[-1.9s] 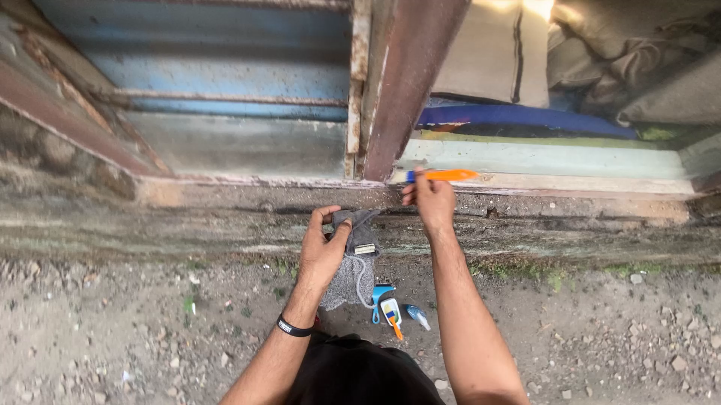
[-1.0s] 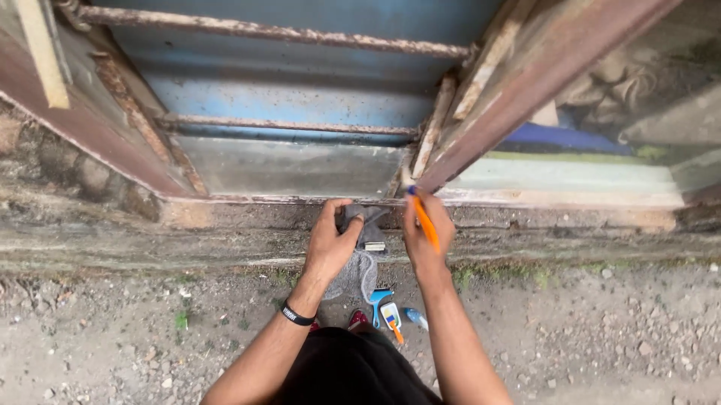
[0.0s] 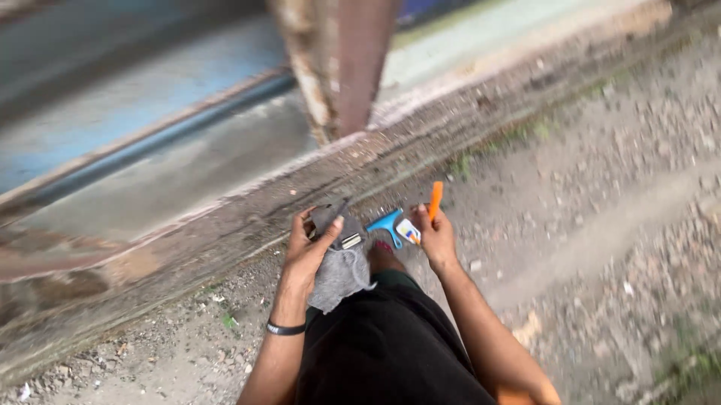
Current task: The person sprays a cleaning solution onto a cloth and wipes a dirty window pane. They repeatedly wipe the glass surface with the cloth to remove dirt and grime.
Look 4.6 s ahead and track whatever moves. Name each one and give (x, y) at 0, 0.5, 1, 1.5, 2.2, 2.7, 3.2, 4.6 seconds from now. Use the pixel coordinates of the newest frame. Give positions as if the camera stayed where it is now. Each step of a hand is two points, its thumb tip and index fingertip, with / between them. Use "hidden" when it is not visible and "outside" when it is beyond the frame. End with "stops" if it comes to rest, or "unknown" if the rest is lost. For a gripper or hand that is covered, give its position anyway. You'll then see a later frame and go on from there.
orange-handled paintbrush: (435, 205) (490, 246) (677, 242) (476, 225) (502, 217) (500, 206) (493, 211) (482, 204)
dark gray smooth cloth with tag: (336, 225) (458, 255) (345, 212) (459, 240) (452, 261) (461, 232) (460, 228) (434, 224)
light gray textured cloth: (339, 278) (463, 273) (655, 188) (449, 207) (447, 229) (492, 234) (478, 241) (463, 230)
left hand: (337, 225)/(321, 212) (455, 258)/(452, 247) (411, 247)/(403, 247) (457, 231)/(448, 214) (419, 233)/(424, 221) (442, 241)/(439, 229) (453, 228)/(451, 226) (430, 210)/(435, 203)
right hand: (420, 207)/(412, 210) (481, 249)/(471, 256) (585, 232)/(584, 223) (468, 235)/(459, 217) (485, 224)/(483, 224) (490, 210)/(476, 204) (475, 216)/(467, 218) (501, 189)/(477, 200)

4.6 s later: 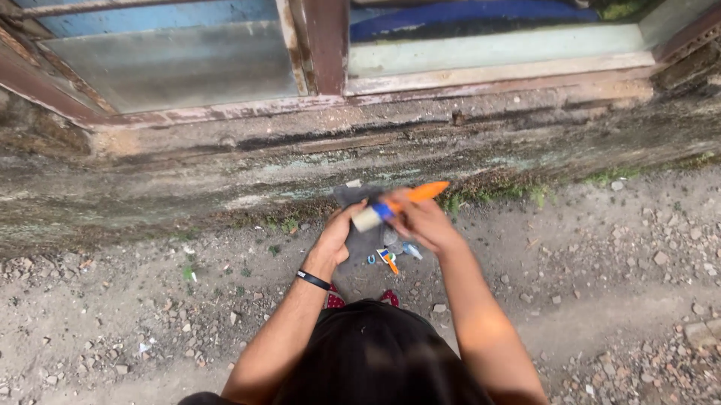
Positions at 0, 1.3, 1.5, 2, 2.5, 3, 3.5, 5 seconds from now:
orange-handled paintbrush: (400, 204) (395, 254) (402, 245) (396, 255) (269, 231) (255, 194) (254, 180) (333, 127)
dark gray smooth cloth with tag: (360, 219) (347, 271) (341, 261) (310, 276) (211, 277) (188, 265) (172, 207) (233, 242)
light gray textured cloth: (385, 234) (367, 285) (360, 272) (326, 270) (279, 268) (210, 264) (201, 215) (201, 196)
blue spray bottle: (411, 250) (391, 245) (391, 238) (358, 260) (240, 252) (225, 223) (225, 218) (253, 188)
left hand: (360, 203)/(368, 202) (350, 259)/(338, 261) (331, 243)/(337, 251) (362, 292)/(327, 238) (242, 296)/(213, 223) (165, 207)/(190, 202) (145, 173)/(160, 167) (254, 203)/(251, 179)
right hand: (418, 193)/(398, 200) (390, 253)/(393, 246) (395, 247)/(398, 243) (371, 252)/(371, 253) (218, 224)/(239, 204) (207, 183)/(215, 181) (202, 170)/(216, 173) (335, 126)/(339, 132)

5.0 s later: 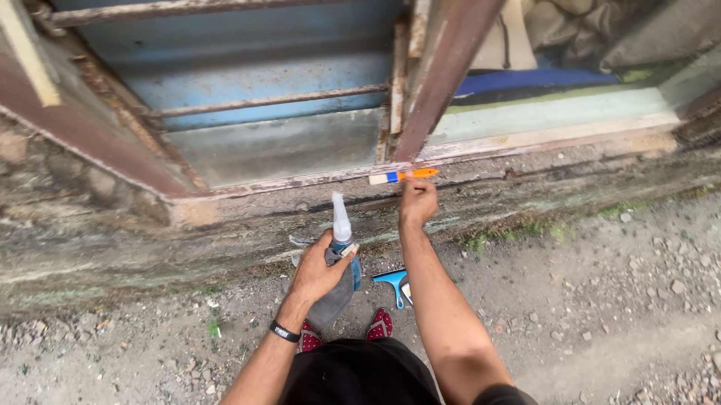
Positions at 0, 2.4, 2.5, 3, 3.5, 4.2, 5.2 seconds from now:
orange-handled paintbrush: (403, 175) (408, 192) stops
dark gray smooth cloth with tag: (332, 292) hidden (242, 58) stops
light gray textured cloth: (301, 249) (354, 240) (352, 239) (306, 243) (297, 251) (306, 257) (203, 261)
blue spray bottle: (344, 239) (377, 276) (376, 276) (367, 262) (359, 274) (360, 288) (261, 315)
right hand: (410, 176)/(413, 181) (388, 243)/(397, 228) (387, 243)/(398, 229) (363, 235)/(363, 237) (370, 240)/(366, 244) (364, 249)/(366, 259) (247, 285)/(253, 284)

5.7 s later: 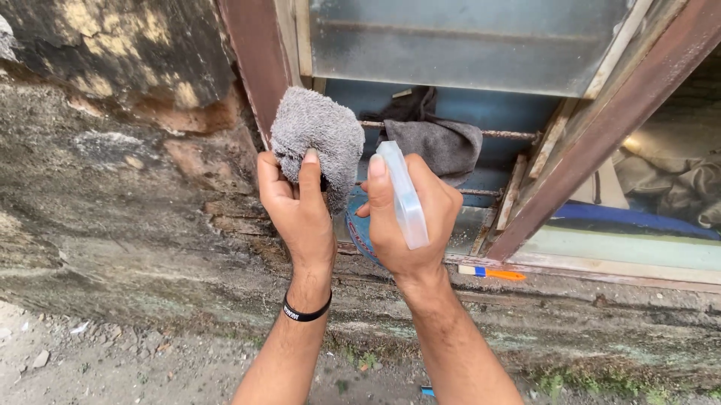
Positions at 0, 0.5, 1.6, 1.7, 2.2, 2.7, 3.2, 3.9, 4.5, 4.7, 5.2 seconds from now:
light gray textured cloth: (319, 141) (422, 157) (502, 103) (449, 101) (332, 121) (456, 79) (517, 247) (444, 304) (456, 378) (438, 386) (428, 394)
blue spray bottle: (381, 216) (479, 249) (555, 216) (511, 215) (404, 228) (514, 205) (541, 315) (508, 317) (504, 371) (475, 381) (447, 394)
left hand: (310, 154)/(304, 150) (410, 168)/(402, 159) (483, 116)/(470, 100) (433, 113)/(420, 103) (312, 136)/(302, 119) (435, 90)/(422, 76) (501, 253)/(498, 242) (438, 306)/(436, 308) (451, 372)/(448, 369) (438, 383)/(431, 374) (429, 391)/(423, 383)
right hand: (372, 162)/(374, 178) (503, 197)/(485, 203) (638, 138)/(572, 140) (573, 131)/(519, 140) (424, 165)/(399, 176) (596, 118)/(536, 129) (564, 274)/(547, 278) (522, 301)/(543, 302) (509, 366)/(516, 370) (475, 387)/(480, 390) (441, 402)/(447, 400)

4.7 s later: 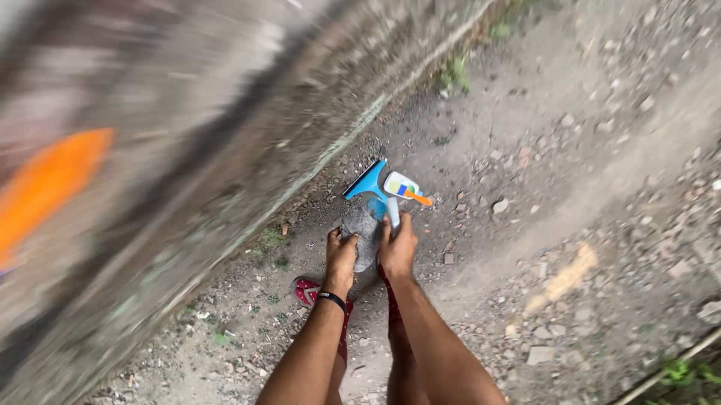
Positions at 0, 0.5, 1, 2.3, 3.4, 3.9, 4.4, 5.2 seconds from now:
light gray textured cloth: (360, 234) (362, 238) (350, 247) (54, 234) (79, 215) (34, 199) (52, 185) (60, 218)
left hand: (356, 234)/(347, 226) (358, 240)/(352, 231) (343, 252)/(340, 242) outside (4, 258)/outside outside (4, 265)/outside (26, 294)/(3, 281)
right hand: (387, 219)/(396, 212) (383, 224)/(388, 213) (373, 239)/(373, 233) (105, 264)/(85, 225) (113, 231)/(89, 191) (91, 201)/(76, 160) (111, 192)/(115, 175) (85, 186)/(87, 170)

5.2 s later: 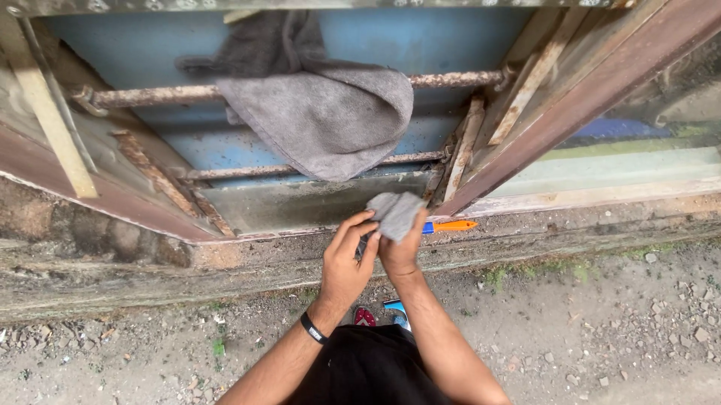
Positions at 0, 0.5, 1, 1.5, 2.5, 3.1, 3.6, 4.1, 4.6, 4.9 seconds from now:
light gray textured cloth: (395, 213) (370, 199) (377, 187) (364, 195) (267, 201) (253, 207) (266, 216) (321, 231) (292, 205) (305, 205)
left hand: (374, 235)/(373, 223) (352, 240)/(348, 229) (352, 245)/(343, 229) (333, 255)/(323, 235) (299, 271)/(297, 255) (295, 279)/(296, 260) (296, 278)/(297, 258) (312, 277)/(313, 275) (297, 275)/(298, 270) (303, 273)/(304, 272)
right hand: (399, 204)/(391, 195) (376, 197)/(381, 189) (365, 191)/(370, 187) (347, 194)/(351, 187) (273, 206)/(273, 193) (240, 222)/(238, 216) (251, 223)/(246, 219) (325, 228)/(321, 222) (269, 223)/(260, 214) (274, 209)/(269, 197)

